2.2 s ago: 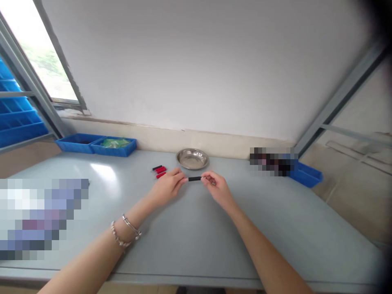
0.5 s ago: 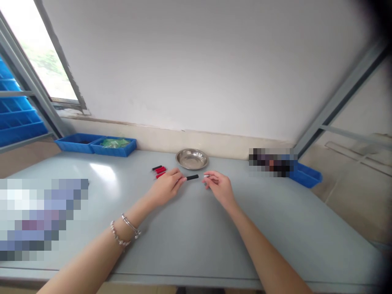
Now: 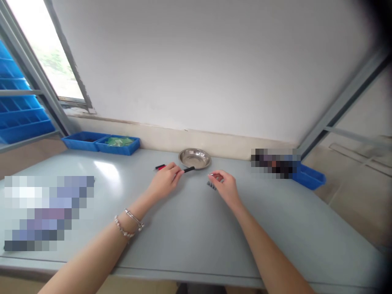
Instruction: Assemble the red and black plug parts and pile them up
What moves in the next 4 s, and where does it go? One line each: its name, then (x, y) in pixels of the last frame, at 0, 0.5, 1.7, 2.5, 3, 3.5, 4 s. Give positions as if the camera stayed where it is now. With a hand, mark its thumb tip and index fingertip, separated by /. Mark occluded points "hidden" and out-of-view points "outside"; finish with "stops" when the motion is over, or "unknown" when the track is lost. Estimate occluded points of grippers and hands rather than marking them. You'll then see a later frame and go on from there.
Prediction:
pen barrel with black grip: (187, 170) (159, 158) (156, 166) (159, 167) (160, 167) (164, 168) (164, 168)
left hand: (183, 172)/(181, 177) (158, 161)/(156, 164) (152, 166)/(153, 166) (153, 166)/(158, 165) (154, 168)/(159, 167) (160, 167)/(160, 166) (159, 169)/(162, 167)

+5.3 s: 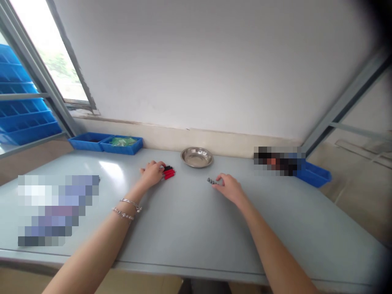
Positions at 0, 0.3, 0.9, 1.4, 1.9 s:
left hand: (162, 168)/(165, 167) (161, 168)/(165, 167) (161, 168)/(165, 168) (163, 168)/(165, 167) (172, 172)/(171, 173)

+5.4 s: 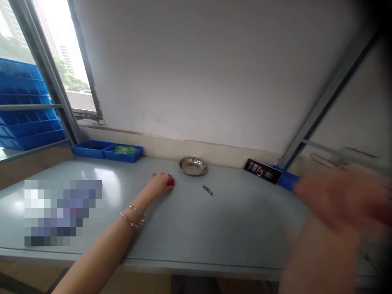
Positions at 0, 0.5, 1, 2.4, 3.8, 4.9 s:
pen barrel with red grip: (171, 183) (174, 184) (191, 193) stops
small silver cone tip: (211, 194) (212, 192) (212, 192) (199, 193) stops
left hand: (171, 185)/(168, 186) (174, 185)/(170, 187) (194, 194)/(190, 194) stops

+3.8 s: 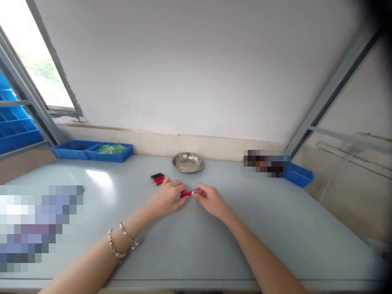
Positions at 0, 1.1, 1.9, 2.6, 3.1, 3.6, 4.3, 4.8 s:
pen barrel with red grip: (187, 194) (186, 195) (185, 196) (186, 196) (187, 197) (187, 197) (182, 195) (176, 188)
small silver cone tip: (194, 193) (193, 193) (192, 194) (193, 196) (193, 195) (194, 195) (191, 193) (185, 185)
left hand: (188, 197)/(185, 197) (188, 198)/(186, 198) (189, 198)/(186, 199) (189, 199)/(187, 200) (189, 199)/(187, 199) (188, 201)/(187, 199) (185, 198)/(180, 198) (176, 191)/(174, 191)
right hand: (193, 194)/(193, 195) (194, 194)/(193, 196) (192, 194)/(195, 199) (193, 195)/(195, 202) (194, 194)/(198, 202) (194, 193)/(200, 202) (209, 181)/(209, 185) (206, 188)/(207, 191)

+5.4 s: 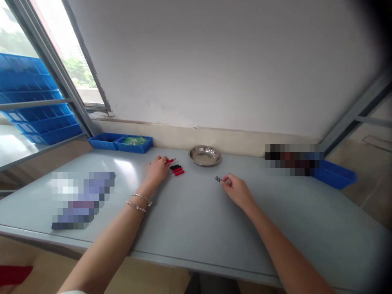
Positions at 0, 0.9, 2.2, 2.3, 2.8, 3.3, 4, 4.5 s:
pen barrel with red grip: (179, 173) (179, 173) (182, 174) (186, 174) (205, 184) stops
small silver cone tip: (222, 180) (222, 181) (219, 179) (218, 181) (212, 184) stops
left hand: (169, 162)/(168, 162) (177, 166)/(177, 167) (181, 175)/(177, 177) (185, 176)/(181, 178) (203, 187)/(201, 185) stops
right hand: (222, 182)/(223, 184) (224, 184)/(223, 184) (218, 180)/(217, 181) (217, 181)/(216, 181) (212, 184)/(212, 183) stops

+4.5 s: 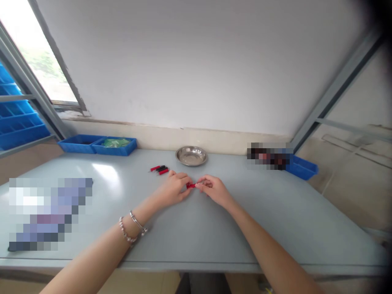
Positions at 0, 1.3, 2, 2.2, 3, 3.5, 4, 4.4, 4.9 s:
left hand: (192, 189)/(191, 188) (192, 188)/(192, 188) (192, 189)/(191, 188) (192, 188)/(192, 188) (192, 187)/(191, 187) (192, 186)/(191, 183) (188, 179)/(184, 183) (189, 179)/(184, 184) (190, 179)/(186, 181)
right hand: (196, 185)/(198, 185) (198, 184)/(200, 189) (198, 188)/(198, 186) (199, 187)/(199, 186) (200, 186)/(204, 194) (200, 184)/(201, 191) stops

